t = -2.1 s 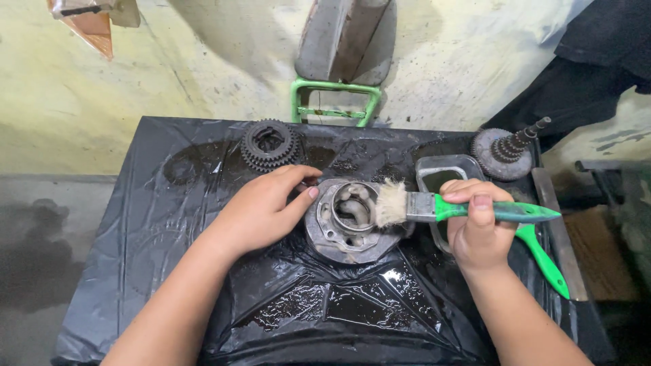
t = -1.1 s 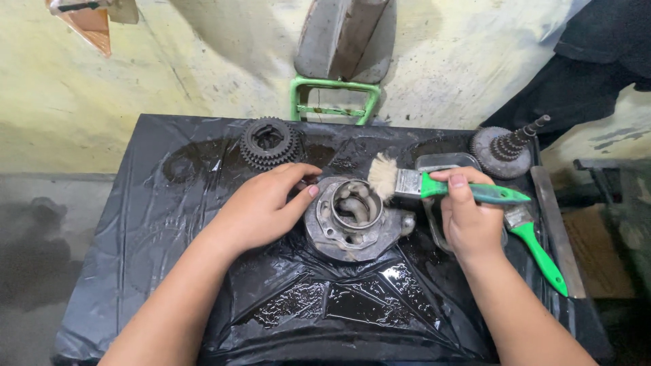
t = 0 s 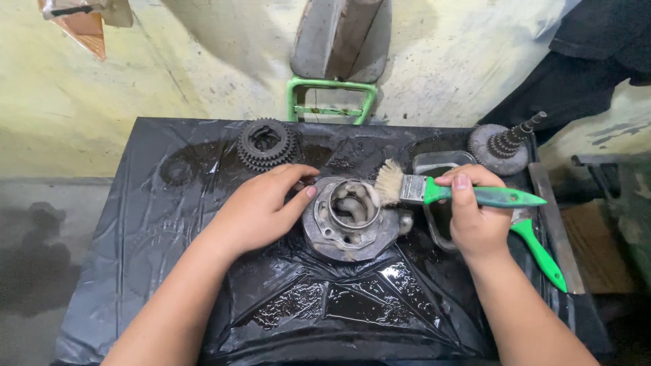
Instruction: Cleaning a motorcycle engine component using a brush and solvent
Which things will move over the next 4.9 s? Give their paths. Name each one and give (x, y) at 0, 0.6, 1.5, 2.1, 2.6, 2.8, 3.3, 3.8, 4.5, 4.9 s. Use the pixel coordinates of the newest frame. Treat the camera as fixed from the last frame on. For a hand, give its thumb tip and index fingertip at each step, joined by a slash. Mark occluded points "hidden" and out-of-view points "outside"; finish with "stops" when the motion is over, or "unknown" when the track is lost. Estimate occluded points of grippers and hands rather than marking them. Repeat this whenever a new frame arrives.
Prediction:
green-handled paintbrush with pale bristles: (451, 192) (445, 191) (442, 192) (426, 204) (446, 185) (436, 196) (435, 186) (428, 190) (444, 173) (460, 193)
right hand: (460, 173)/(442, 184) (460, 179)/(438, 180) (454, 183)/(436, 185) (434, 199)/(416, 196) (453, 188)/(455, 175) (434, 201)/(439, 191) (470, 198)/(442, 181) (470, 197)/(436, 188) (470, 173)/(447, 173) (486, 170)/(460, 187)

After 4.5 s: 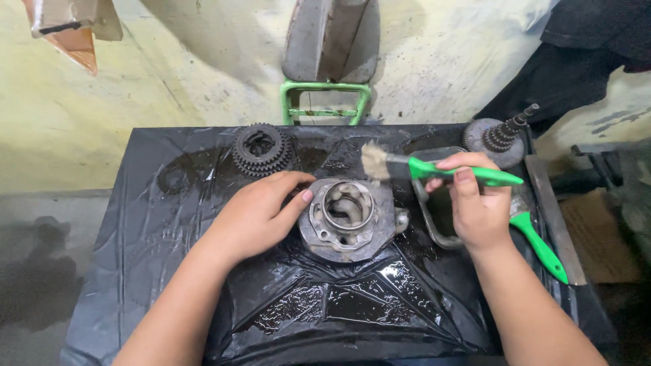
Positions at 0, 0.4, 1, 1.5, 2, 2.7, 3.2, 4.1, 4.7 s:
green-handled paintbrush with pale bristles: (436, 170) (453, 189) (470, 203) (455, 219) (456, 205) (463, 208) (451, 198) (440, 193) (441, 192)
right hand: (461, 169)/(439, 170) (478, 165)/(454, 184) (491, 171)/(471, 197) (461, 183)/(450, 211) (471, 169)/(456, 195) (488, 175)/(460, 202) (484, 175)/(454, 194) (464, 171)/(441, 189) (463, 169)/(441, 188)

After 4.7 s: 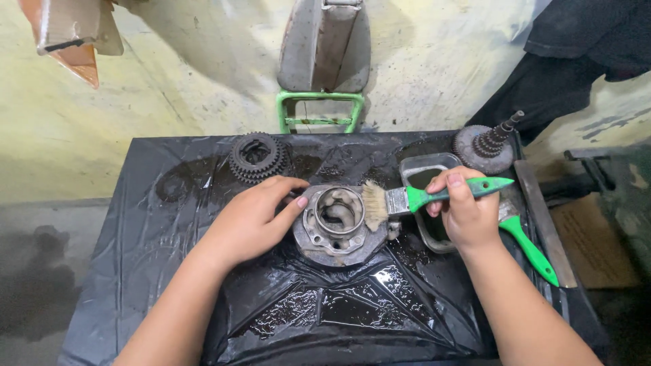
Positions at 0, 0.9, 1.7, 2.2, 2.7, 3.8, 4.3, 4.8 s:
green-handled paintbrush with pale bristles: (430, 196) (399, 188) (414, 173) (394, 180) (394, 179) (415, 178) (422, 175) (417, 168)
right hand: (451, 173)/(431, 192) (421, 186)/(397, 182) (453, 170)/(422, 164) (414, 184)/(396, 172) (423, 180)/(400, 169) (461, 166)/(420, 165) (459, 158)/(429, 166) (457, 159)/(424, 158)

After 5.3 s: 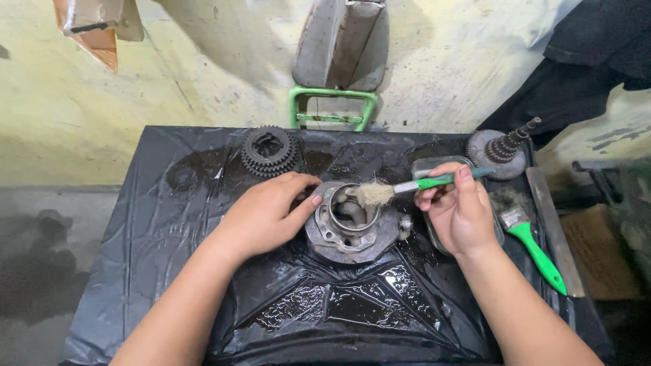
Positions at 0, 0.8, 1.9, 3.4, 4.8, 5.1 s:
green-handled paintbrush with pale bristles: (427, 183) (432, 186) (436, 179) (435, 181) (445, 190) (426, 202)
right hand: (465, 168)/(434, 171) (471, 169)/(441, 174) (480, 168)/(446, 166) (470, 168)/(451, 173) (481, 179)/(463, 181) (460, 195)/(441, 196)

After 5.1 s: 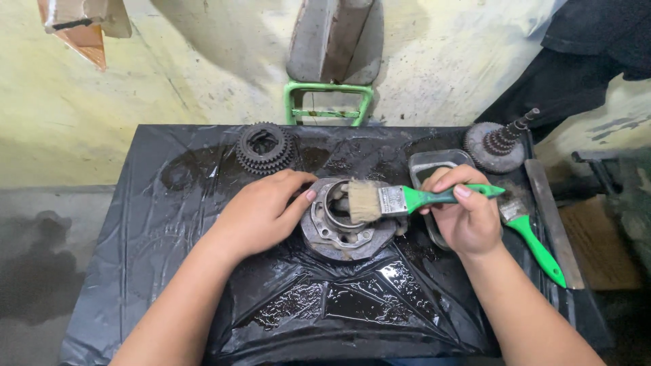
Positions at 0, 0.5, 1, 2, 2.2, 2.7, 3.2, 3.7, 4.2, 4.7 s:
green-handled paintbrush with pale bristles: (423, 197) (433, 204) (437, 206) (419, 181) (425, 180) (426, 182) (433, 186) (424, 184) (439, 203) (441, 206)
right hand: (458, 190)/(439, 190) (475, 173)/(447, 195) (484, 162)/(450, 191) (447, 169)/(431, 174) (455, 164)/(436, 173) (469, 172)/(438, 174) (483, 165)/(448, 179) (447, 165)/(427, 177) (468, 168)/(442, 191) (467, 178)/(441, 199)

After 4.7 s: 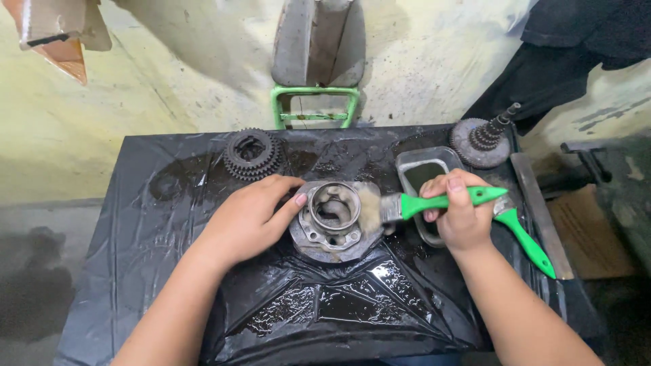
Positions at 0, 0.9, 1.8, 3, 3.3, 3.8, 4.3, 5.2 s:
green-handled paintbrush with pale bristles: (426, 203) (416, 184) (418, 185) (343, 180) (330, 180) (354, 177) (369, 170) (362, 167)
left hand: (300, 197)/(304, 183) (301, 198)/(305, 183) (300, 196)/(304, 184) (291, 192)/(299, 168) (292, 192)/(298, 169) (292, 193)/(301, 178) (297, 197)/(302, 181) (301, 200)/(303, 185)
right hand: (450, 175)/(426, 196) (431, 163)/(415, 177) (452, 158)/(427, 175) (329, 183)/(336, 182) (312, 186)/(327, 178) (345, 174)/(343, 184) (376, 152)/(365, 161) (370, 141)/(357, 157)

